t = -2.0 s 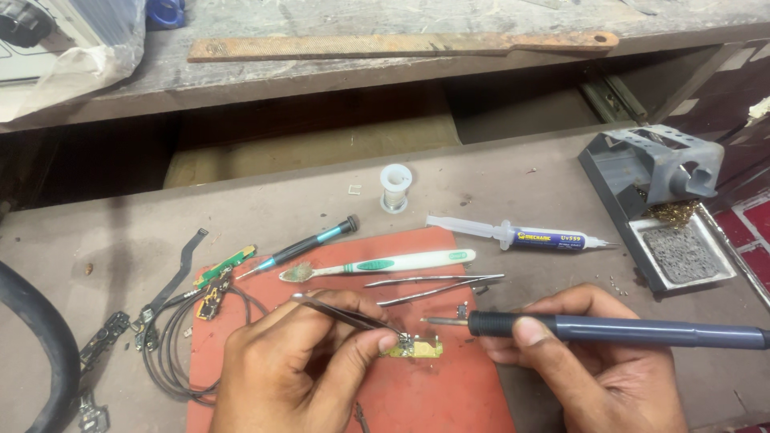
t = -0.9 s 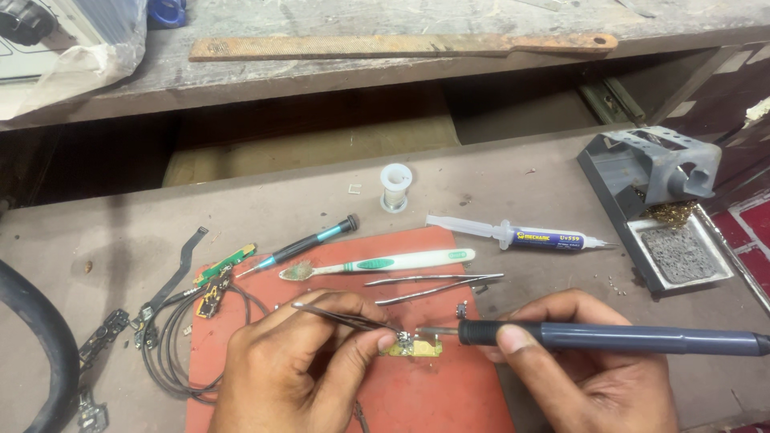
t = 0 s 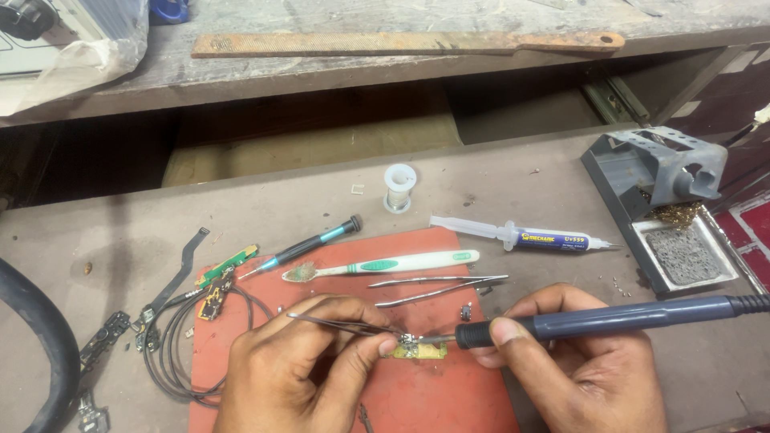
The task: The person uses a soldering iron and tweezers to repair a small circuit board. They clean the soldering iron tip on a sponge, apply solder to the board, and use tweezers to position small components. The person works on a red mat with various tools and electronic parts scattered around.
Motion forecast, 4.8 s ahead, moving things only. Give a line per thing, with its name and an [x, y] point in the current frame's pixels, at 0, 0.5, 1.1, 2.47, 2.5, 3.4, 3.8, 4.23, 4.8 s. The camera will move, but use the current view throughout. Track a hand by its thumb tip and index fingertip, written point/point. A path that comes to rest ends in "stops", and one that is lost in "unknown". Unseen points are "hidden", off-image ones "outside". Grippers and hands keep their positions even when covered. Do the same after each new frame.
blue soldering iron: [590, 321] [576, 293] stops
left hand: [381, 341]/[370, 358] [379, 341]/[374, 349] [381, 340]/[376, 342] [385, 347]/[380, 338] [385, 347]/[380, 337] [388, 347]/[382, 332] stops
right hand: [505, 328]/[512, 322] [502, 313]/[504, 309] [501, 313]/[504, 309] [506, 308]/[510, 309] [506, 308]/[509, 309] [502, 309]/[502, 308] [510, 305]/[510, 307] stops

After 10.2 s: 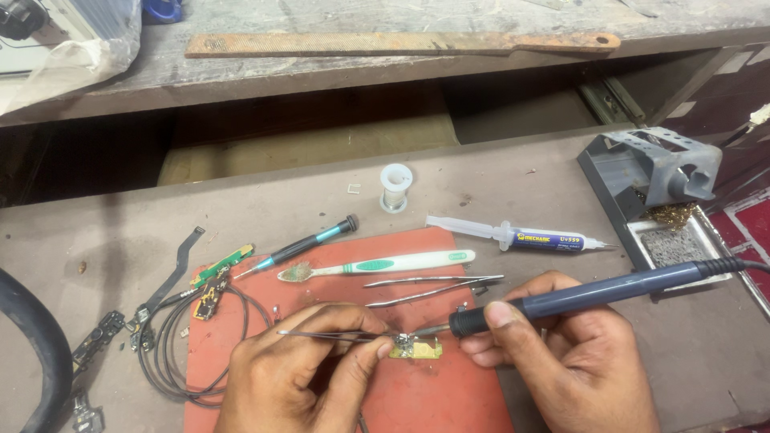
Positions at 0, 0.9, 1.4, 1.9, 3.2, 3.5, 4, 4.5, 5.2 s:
dark metal tweezers: [337, 336] [337, 336] [338, 337] [336, 336] [336, 331] [333, 326] [321, 322] [307, 327] [338, 334]
left hand: [378, 346]/[377, 338] [377, 347]/[376, 339] [379, 348]/[375, 344] [379, 348]/[374, 341] [379, 340]/[374, 331] [373, 339]/[364, 348] [360, 334]/[360, 335] [352, 339]/[346, 333] [375, 344]/[372, 328]

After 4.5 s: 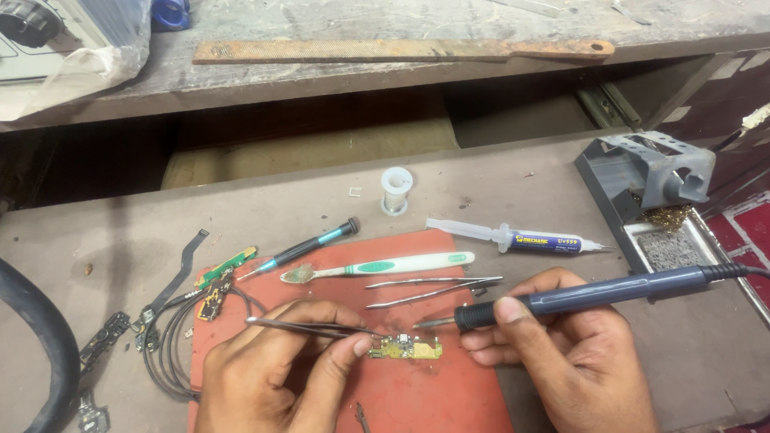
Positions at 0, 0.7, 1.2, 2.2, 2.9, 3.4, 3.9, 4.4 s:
blue soldering iron: [577, 297] [578, 299] [578, 299] [575, 300] [585, 303] [586, 319] [514, 332] [461, 345]
dark metal tweezers: [313, 328] [343, 334] [341, 331] [343, 352] [380, 337] [340, 338] [146, 351] [8, 277]
yellow circuit board: [407, 349] [407, 349] [407, 349] [411, 352] [426, 353] [398, 345] [293, 333] [220, 263]
left hand: [357, 340]/[351, 334] [379, 344]/[377, 329] [377, 341]/[373, 330] [384, 372]/[377, 347] [403, 348]/[402, 332] [365, 346]/[368, 342] [215, 343]/[214, 327] [91, 276]/[72, 267]
right hand: [512, 306]/[506, 309] [509, 309]/[504, 309] [508, 309]/[502, 308] [508, 306]/[501, 305] [514, 304]/[510, 302] [507, 313]/[505, 312] [428, 325]/[430, 321] [368, 330]/[372, 320]

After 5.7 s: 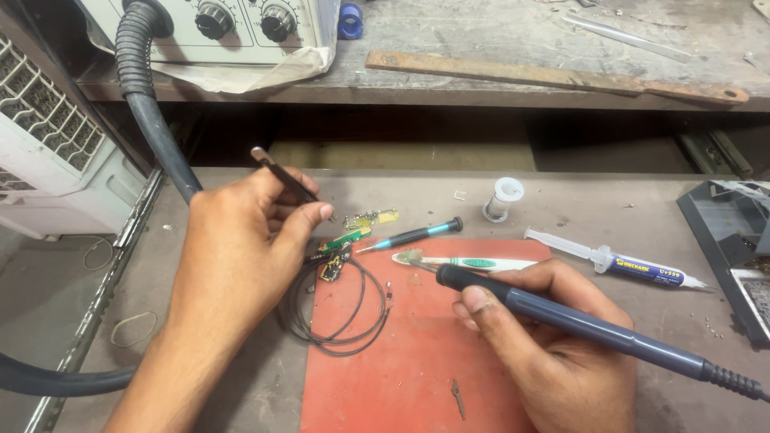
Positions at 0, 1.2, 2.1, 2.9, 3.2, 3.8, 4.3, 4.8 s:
blue soldering iron: [577, 324] [580, 326] [714, 351] [721, 377] [714, 388] [714, 408] [720, 408] [719, 402]
dark metal tweezers: [292, 184] [331, 196] [464, 262] [513, 322] [487, 334] [484, 342] [460, 327] [463, 320]
green circuit board: [342, 241] [357, 235] hidden [514, 351] [510, 353] [508, 350] stops
left hand: [322, 204]/[312, 192] [354, 219]/[346, 214] [491, 287]/[480, 268] [534, 340]/[526, 320] [507, 360]/[506, 343] [509, 366]/[502, 342] [485, 352]/[482, 337] [485, 347]/[482, 332]
right hand: [475, 297]/[485, 295] [478, 299]/[485, 297] [634, 321]/[639, 312] [633, 340]/[634, 334] [622, 359]/[634, 352] [625, 385]/[636, 387] [637, 382]/[645, 382] [636, 374]/[641, 372]

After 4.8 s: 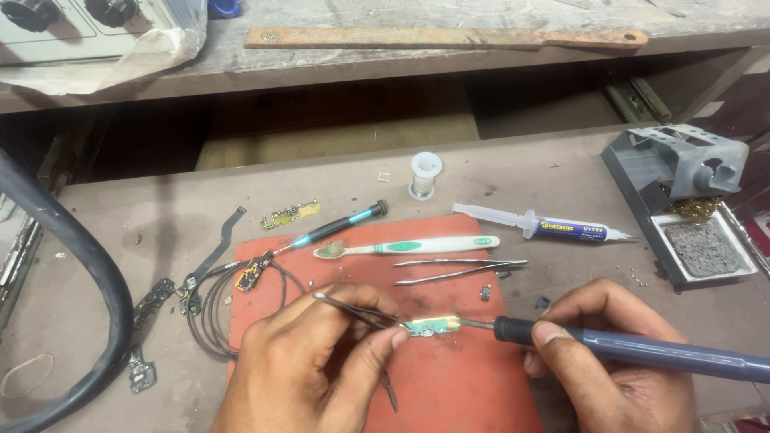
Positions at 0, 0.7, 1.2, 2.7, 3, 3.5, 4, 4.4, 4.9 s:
blue soldering iron: [623, 348] [622, 348] [616, 344] [612, 366] stops
dark metal tweezers: [361, 310] [373, 314] [381, 309] [374, 306] stops
left hand: [386, 336]/[384, 320] [400, 340]/[398, 323] [413, 329]/[408, 317] stops
right hand: [551, 333]/[555, 330] [547, 332]/[553, 327] [552, 316]/[536, 311] [518, 365]/[519, 337] stops

